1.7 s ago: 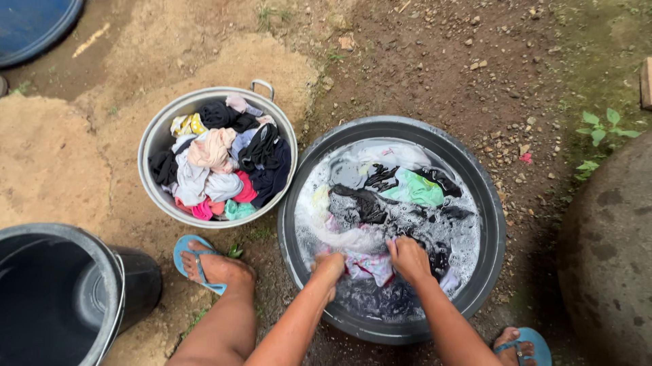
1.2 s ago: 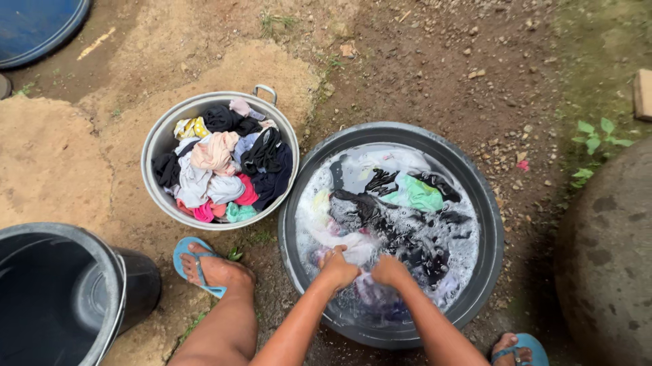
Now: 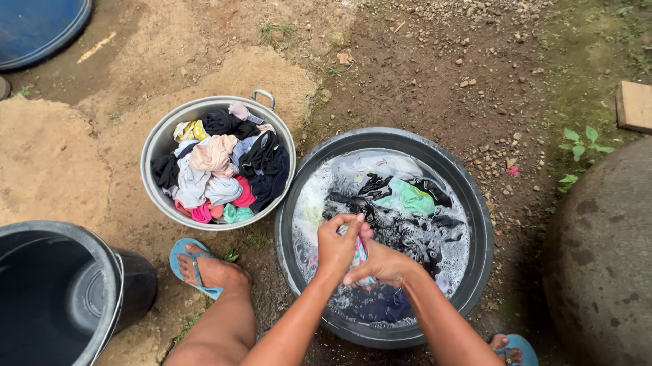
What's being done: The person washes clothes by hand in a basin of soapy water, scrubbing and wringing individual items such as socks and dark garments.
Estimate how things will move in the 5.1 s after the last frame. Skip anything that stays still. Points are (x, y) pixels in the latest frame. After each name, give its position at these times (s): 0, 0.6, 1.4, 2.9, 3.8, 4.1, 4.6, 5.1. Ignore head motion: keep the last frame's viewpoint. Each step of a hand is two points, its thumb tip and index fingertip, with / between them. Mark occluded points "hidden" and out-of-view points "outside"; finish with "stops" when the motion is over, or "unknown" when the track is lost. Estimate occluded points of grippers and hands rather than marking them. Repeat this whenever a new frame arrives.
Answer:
lavender patterned garment with red trim: (357, 254) (348, 249) (191, 132) stops
pale pinkish-white garment: (342, 244) (342, 244) (342, 244) (365, 238) (342, 246) (340, 253) (362, 251) (357, 279)
left hand: (361, 217)/(363, 223) (327, 207)/(342, 231) (254, 215)/(263, 217) (332, 227)/(356, 229) (343, 231)/(351, 234) (346, 231)/(352, 238) (340, 239)/(338, 249) (328, 236)/(331, 241)
right hand: (347, 279)/(344, 252) (343, 270)/(350, 269) (283, 187)/(290, 178) (391, 211)/(388, 212) (351, 243)/(344, 239) (335, 240)/(339, 250) (378, 232)/(381, 236) (352, 249)/(350, 253)

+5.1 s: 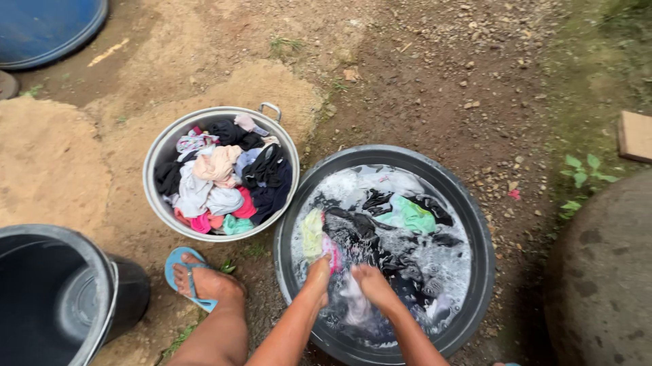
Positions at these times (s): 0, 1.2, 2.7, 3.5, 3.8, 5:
pale pinkish-white garment: (357, 300) (377, 288) (348, 269) (264, 152) (254, 148) (254, 148)
bright pink and white patterned garment: (330, 253) (330, 253) (330, 253) (330, 253) (328, 260) (360, 273)
left hand: (329, 254)/(331, 259) (355, 262)/(345, 251) (330, 220)/(339, 249) (266, 211)/(271, 210) (276, 216)/(280, 212) (346, 244)/(359, 251)
right hand: (353, 269)/(351, 273) (372, 320)/(374, 315) (342, 289)/(348, 288) (292, 189)/(297, 188) (338, 291)/(326, 274) (372, 247)/(371, 253)

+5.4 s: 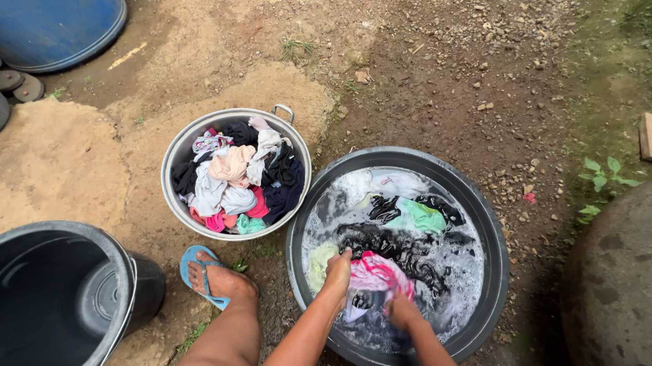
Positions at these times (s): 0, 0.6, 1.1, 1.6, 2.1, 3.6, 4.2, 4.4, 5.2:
bright pink and white patterned garment: (378, 274) (351, 285) (374, 289) (374, 290) (365, 279) (384, 278) (389, 246) (391, 266) (357, 273)
left hand: (348, 251)/(351, 258) (369, 260)/(376, 265) (355, 261)/(370, 271) (358, 260)/(359, 265) (356, 258)/(359, 263) (384, 296)/(369, 263) (395, 259)/(379, 236) (409, 258)/(384, 229) (339, 217)/(349, 244)
right hand: (385, 303)/(387, 308) (354, 269)/(351, 269) (387, 250)/(390, 257) (400, 323)/(398, 319) (377, 276)/(377, 285) (381, 263)/(381, 265) (456, 241)/(442, 249) (423, 238)/(383, 240) (344, 291)/(351, 286)

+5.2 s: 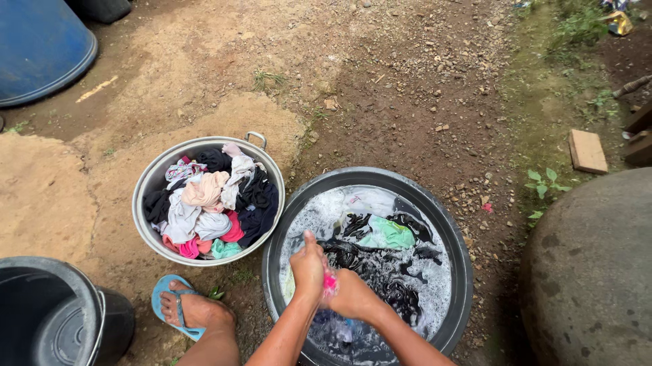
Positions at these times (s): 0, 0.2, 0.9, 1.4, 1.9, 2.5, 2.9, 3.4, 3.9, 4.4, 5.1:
bright pink and white patterned garment: (329, 284) (329, 286) (295, 211) (179, 165) stops
dark navy-purple garment: hidden hidden hidden (322, 291) (325, 286) (336, 296) (337, 285) (323, 282) (333, 292) (347, 294) (325, 269)
left hand: (308, 230)/(320, 256) (306, 231)/(317, 257) (267, 248)/(274, 253) (260, 250)/(269, 254) (299, 257)/(312, 264) (326, 261)/(336, 267) (316, 266)/(308, 281) (311, 264)/(330, 275) (326, 262)/(333, 267) (326, 266)/(305, 274) (322, 257)/(328, 270)
right hand: (315, 301)/(323, 296) (318, 295)/(326, 289) (282, 209)/(283, 211) (327, 325)/(318, 306) (319, 270)/(326, 280) (324, 251)/(324, 259) (348, 277)/(356, 276) (323, 270)/(331, 282) (326, 253)/(324, 261) (356, 316)/(362, 314) (299, 276)/(307, 287)

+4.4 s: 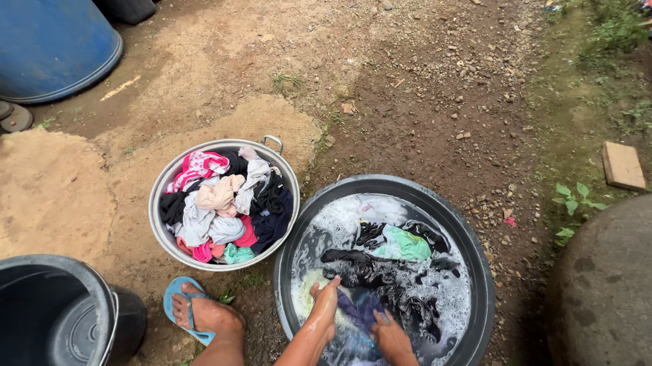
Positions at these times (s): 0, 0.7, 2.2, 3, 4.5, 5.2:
dark navy-purple garment: (361, 308) (340, 283) (379, 268) (343, 299) (244, 202) (244, 202)
pale yellow garment: (311, 294) (311, 294) (311, 294) (311, 294) (334, 294) (353, 310)
left hand: (340, 277)/(316, 283) (335, 267)/(341, 282) (388, 279)/(369, 253) (324, 245)/(335, 268) (321, 262)/(328, 266) (339, 269)/(357, 280)
right hand: (368, 331)/(374, 329) (314, 291)/(321, 303) (417, 254)/(393, 260) (334, 308)/(342, 307) (328, 301)/(334, 301) (349, 269)/(350, 274)

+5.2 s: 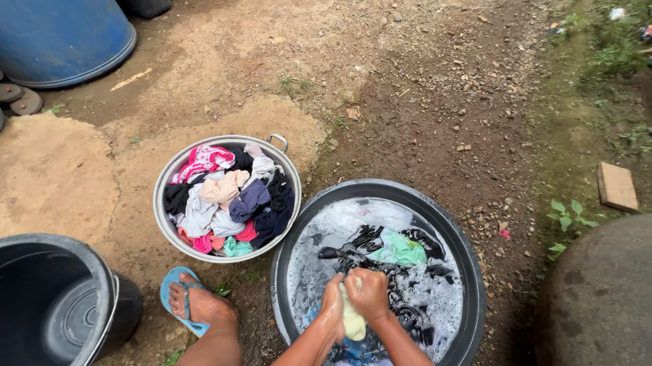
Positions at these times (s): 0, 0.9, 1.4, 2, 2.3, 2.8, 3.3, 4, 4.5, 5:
pale yellow garment: (351, 313) (367, 302) (352, 287) (354, 300) (359, 314) (336, 317) (367, 317) (374, 312) (353, 297) (359, 301)
left hand: (340, 273)/(357, 284) (339, 279)/(337, 286) (339, 274)/(343, 288) (340, 286)/(323, 295) (340, 285)/(330, 287) (335, 277)/(349, 288) (348, 290)/(361, 297) (358, 298)/(342, 286) (356, 290)/(357, 293) (341, 276)/(357, 282)
right hand: (350, 272)/(351, 277) (356, 292)/(355, 297) (316, 299)/(327, 303) (369, 283)/(375, 284) (358, 329)/(365, 319) (340, 326)/(340, 323) (364, 281)/(365, 293) (373, 332)/(374, 332) (358, 290)/(343, 301) (356, 269)/(357, 277)

